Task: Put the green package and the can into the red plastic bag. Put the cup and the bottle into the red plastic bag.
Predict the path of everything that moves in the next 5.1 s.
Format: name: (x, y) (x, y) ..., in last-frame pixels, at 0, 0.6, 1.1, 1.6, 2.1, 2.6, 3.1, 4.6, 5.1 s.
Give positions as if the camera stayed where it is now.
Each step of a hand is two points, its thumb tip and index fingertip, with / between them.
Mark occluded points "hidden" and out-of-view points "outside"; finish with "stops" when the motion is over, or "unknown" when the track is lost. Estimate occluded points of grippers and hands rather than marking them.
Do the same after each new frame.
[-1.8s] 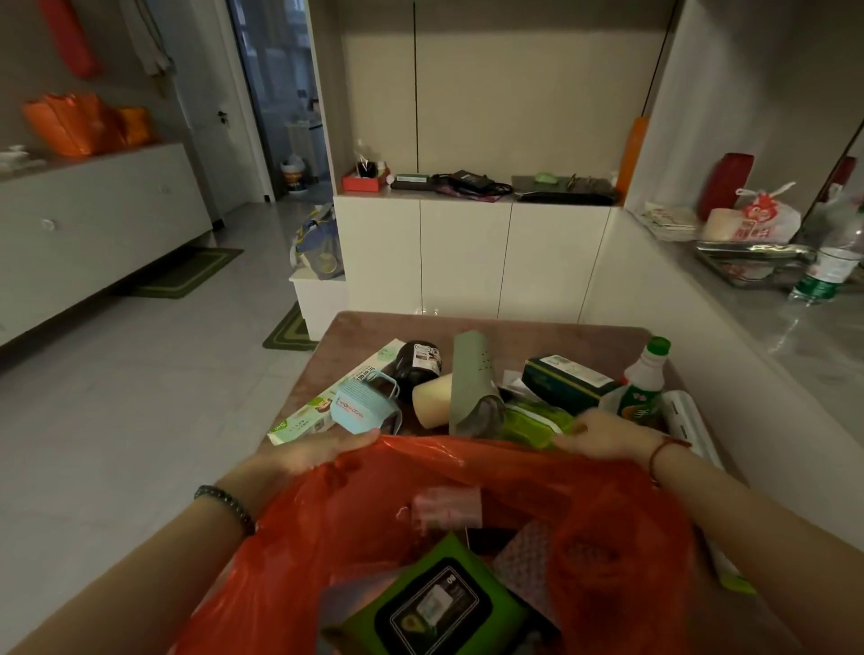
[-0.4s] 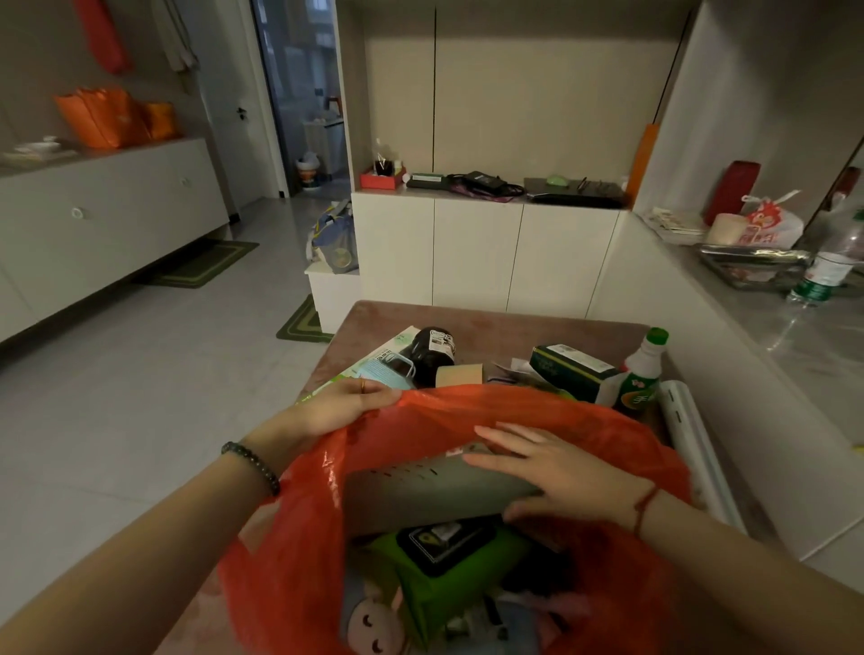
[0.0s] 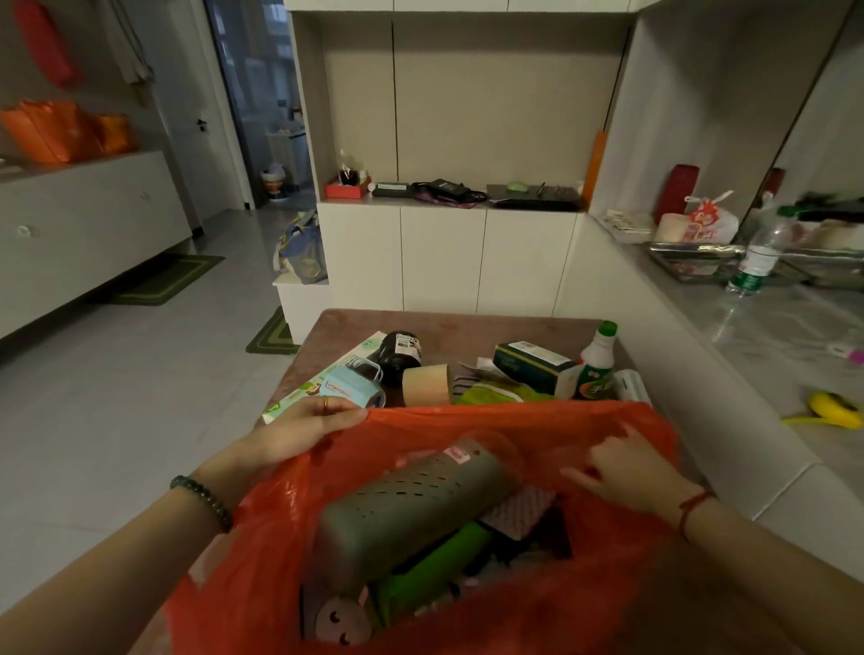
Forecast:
red plastic bag: (432, 533) (470, 482) (455, 524) (430, 590) (403, 542) (394, 580) (434, 536) (439, 457) (450, 569)
long white and green roll package: (635, 389) (682, 355) (718, 330) (411, 480) (398, 459) (399, 468) stops
dark green and white tissue pack: (536, 369) (536, 369) (536, 369) (536, 369) (536, 369) (536, 369) (536, 369) (456, 351) (444, 546)
left hand: (366, 410)/(374, 418) (381, 411)/(385, 426) (388, 406)/(393, 416) (329, 428)/(337, 442) (333, 406)/(319, 417) (293, 438)/(303, 460) (330, 407)/(341, 435) (431, 341)/(428, 310) (369, 415)/(357, 421)

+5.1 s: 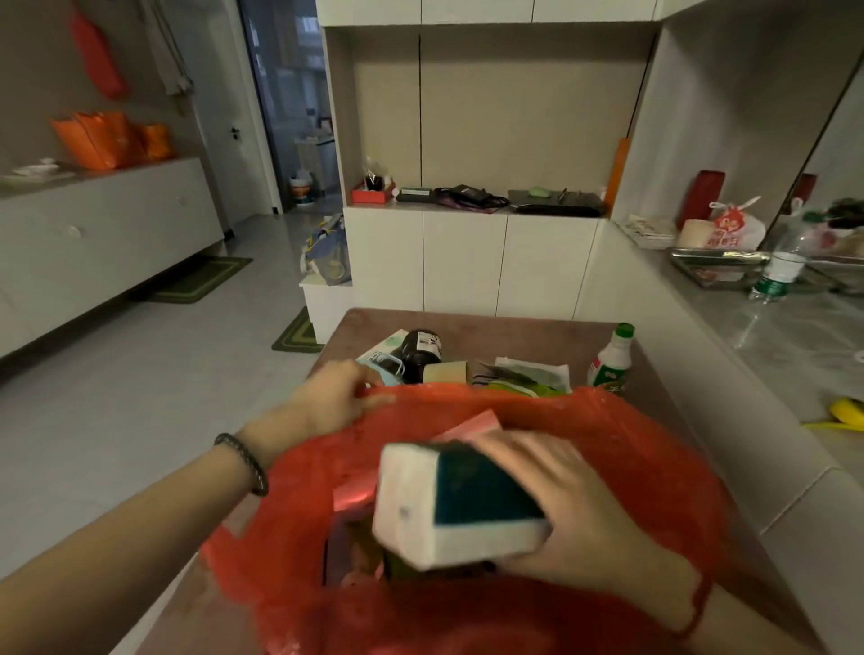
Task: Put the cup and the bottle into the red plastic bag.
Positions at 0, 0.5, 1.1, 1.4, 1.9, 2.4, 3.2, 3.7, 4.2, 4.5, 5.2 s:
red plastic bag: (466, 540) (463, 515) (452, 492) (440, 451) (440, 451) (440, 451) (440, 451) (438, 516) (437, 582) (430, 575) (433, 566)
dark green and white tissue pack: (462, 502) (506, 582) hidden hidden hidden hidden outside stops
light blue cup: (381, 371) (381, 371) (381, 371) (380, 376) (371, 376) (386, 310) (455, 463) (391, 484) stops
cream cup with ring handle: (445, 374) (445, 374) (445, 374) (445, 374) (445, 374) (449, 372) (506, 407) (484, 435) (454, 429) (443, 429) (383, 472)
left hand: (394, 398)/(383, 403) (386, 375)/(377, 387) (379, 363)/(387, 382) (365, 349)/(354, 363) (387, 369)/(376, 389) (379, 316)/(398, 313) (442, 515)/(445, 414) unknown
right hand: (482, 553)/(461, 432) (542, 589)/(493, 502) (480, 405)/(461, 382) (401, 348)/(408, 325) (375, 399)/(380, 368) (451, 378)/(452, 381) (534, 410)/(528, 401) (503, 446)/(491, 438) (476, 439)/(467, 442) (467, 436)/(464, 446) (409, 502)/(417, 509)

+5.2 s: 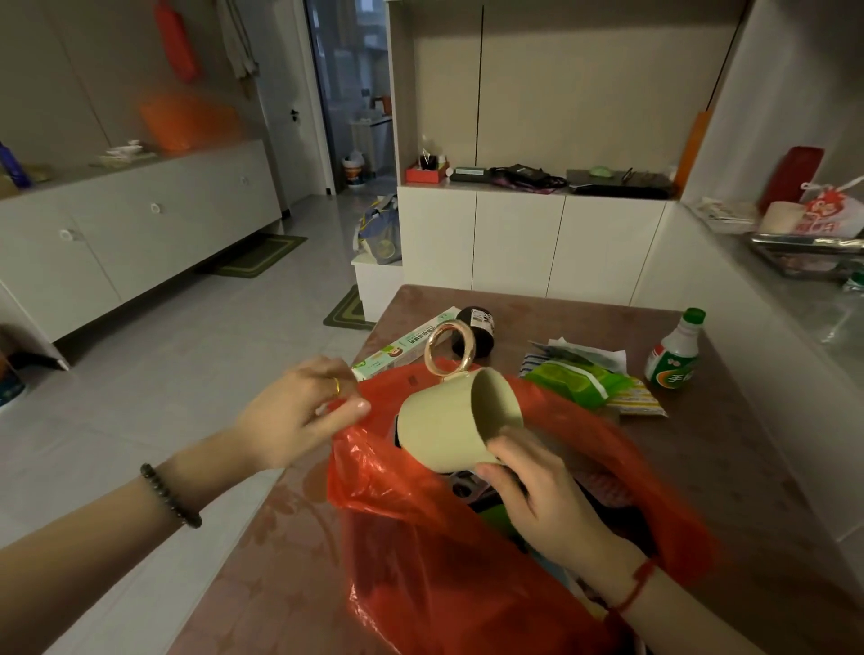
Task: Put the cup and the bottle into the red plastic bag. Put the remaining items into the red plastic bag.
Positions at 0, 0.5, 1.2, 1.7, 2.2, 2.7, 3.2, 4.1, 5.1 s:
red plastic bag: (486, 527) (486, 522) (490, 507) (501, 524) (496, 539) (528, 533) (527, 510) (517, 336) (517, 336)
dark green and white tissue pack: (653, 628) (653, 628) hidden hidden (768, 602) (471, 459) stops
cream cup with ring handle: (459, 421) (555, 405) (434, 363) (454, 379) (454, 379) (454, 379) (454, 379) (454, 379) hidden
long plastic wrap box: (405, 344) (405, 344) (405, 344) (405, 344) (405, 344) (405, 344) (405, 344) (410, 327) (408, 278)
black roll of trash bags: (473, 332) (473, 332) (473, 332) (473, 332) (473, 332) (473, 332) (473, 332) (473, 332) (500, 261)
left hand: (377, 404)/(370, 405) (359, 381)/(333, 390) (392, 293)/(372, 311) (409, 342)/(363, 353) (405, 373)/(388, 385) (390, 311)/(390, 329) (386, 283)/(380, 298) (413, 285)/(415, 309) (412, 288)/(416, 298)
right hand: (476, 456)/(483, 464) (579, 429)/(567, 416) (442, 379)/(453, 376) unknown

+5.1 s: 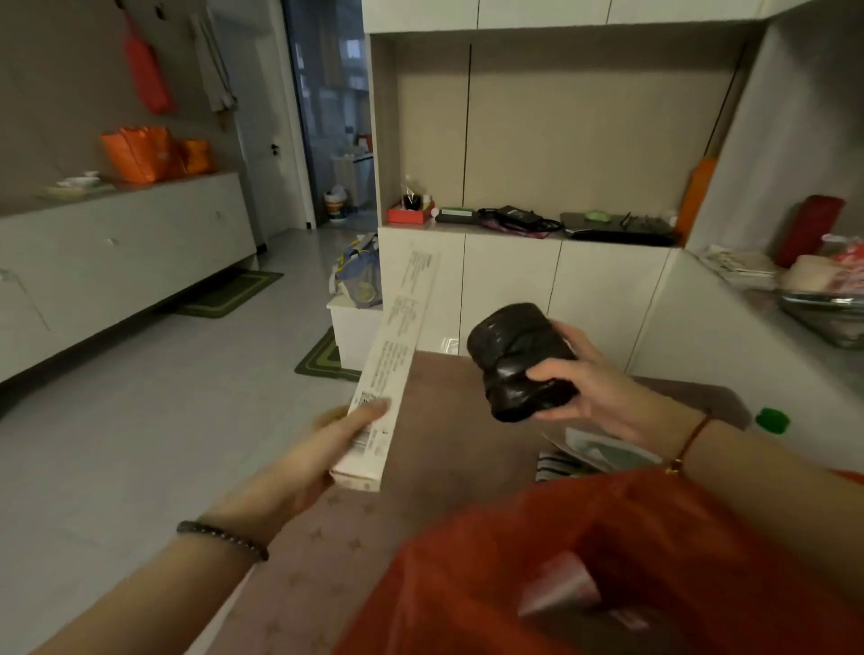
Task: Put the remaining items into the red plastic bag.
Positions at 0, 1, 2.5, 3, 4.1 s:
red plastic bag: (607, 574) outside hidden outside hidden
long plastic wrap box: (387, 367) (752, 589) (557, 653) stops
flat packets with green and black pads: (607, 452) (607, 452) (607, 452) (607, 452) (541, 454)
left hand: (391, 408)/(398, 419) outside/(705, 643) (490, 559)/(484, 497) (525, 529)/(520, 541) (552, 460)/(553, 446)
right hand: (520, 377)/(530, 323) outside outside outside/(810, 588) (579, 558)/(555, 515)

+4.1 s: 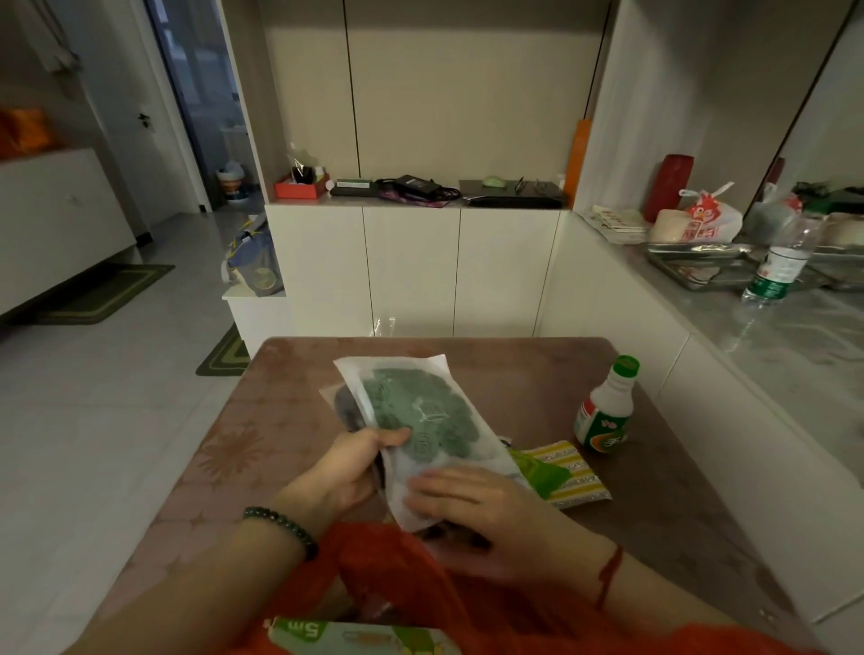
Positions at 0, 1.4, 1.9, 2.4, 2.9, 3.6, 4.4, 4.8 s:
flat packets with green and black pads: (425, 429) (317, 532) outside outside outside outside hidden hidden
bright green wipes pack: (537, 474) hidden outside outside outside hidden hidden hidden
left hand: (412, 440)/(419, 424) (147, 649)/(341, 439) unknown

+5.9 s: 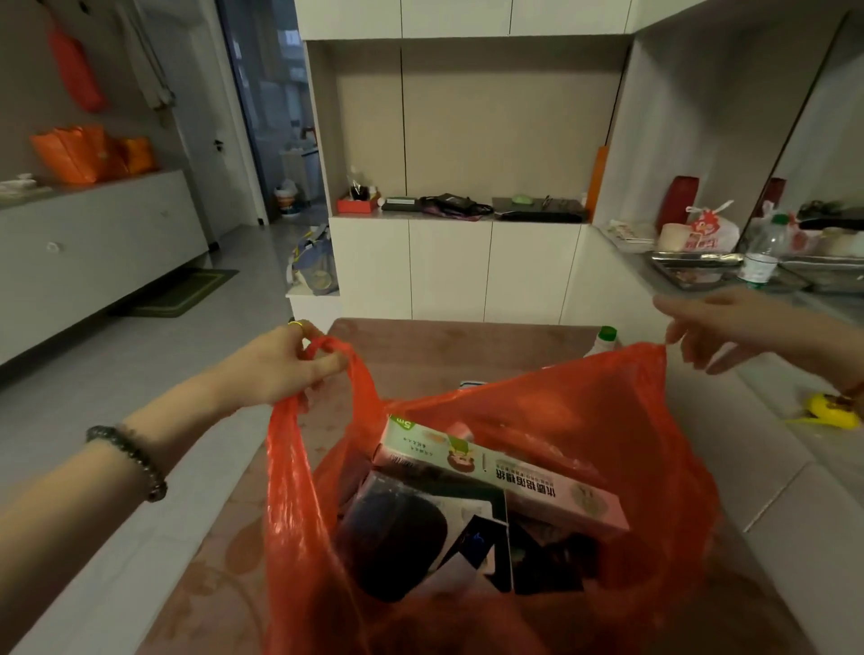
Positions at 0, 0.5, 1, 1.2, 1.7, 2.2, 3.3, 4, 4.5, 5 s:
red plastic bag: (486, 520) (477, 464) (474, 441) (474, 441) (474, 441) (474, 441) (474, 441) (449, 530) (432, 510) (412, 503)
blue striped sponge: hidden (487, 390) (479, 399) (482, 370) (479, 356) (454, 346) (476, 323) (446, 329) (385, 394) (406, 385)
orange sponge: hidden (458, 403) (458, 403) (458, 403) (447, 368) hidden (450, 300) (442, 277) (381, 369) (402, 335)
small jar with yellow lid: hidden hidden (521, 425) (521, 425) (521, 425) (521, 425) (485, 319) (445, 349) (400, 427) (423, 404)
right hand: (651, 302)/(665, 342) (545, 383)/(556, 361) (474, 400)/(484, 383) (481, 371)/(490, 370) (484, 355)/(479, 345) (500, 364)/(508, 349) (483, 296)/(477, 297) (419, 375)/(463, 305) (375, 461)/(389, 358) (401, 430)/(411, 357)

